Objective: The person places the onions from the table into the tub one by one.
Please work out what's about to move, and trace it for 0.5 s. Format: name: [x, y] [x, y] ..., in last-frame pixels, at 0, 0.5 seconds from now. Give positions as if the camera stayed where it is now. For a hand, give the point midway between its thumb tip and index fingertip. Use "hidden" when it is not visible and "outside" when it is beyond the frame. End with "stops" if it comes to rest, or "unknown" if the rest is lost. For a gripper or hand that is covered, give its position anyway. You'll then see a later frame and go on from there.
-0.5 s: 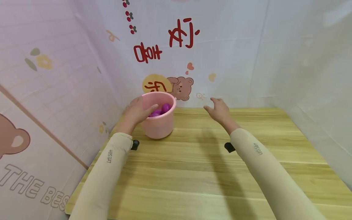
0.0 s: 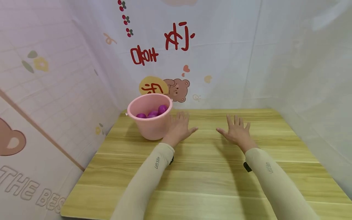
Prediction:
left hand: [194, 120] [198, 132]
right hand: [224, 122] [225, 130]

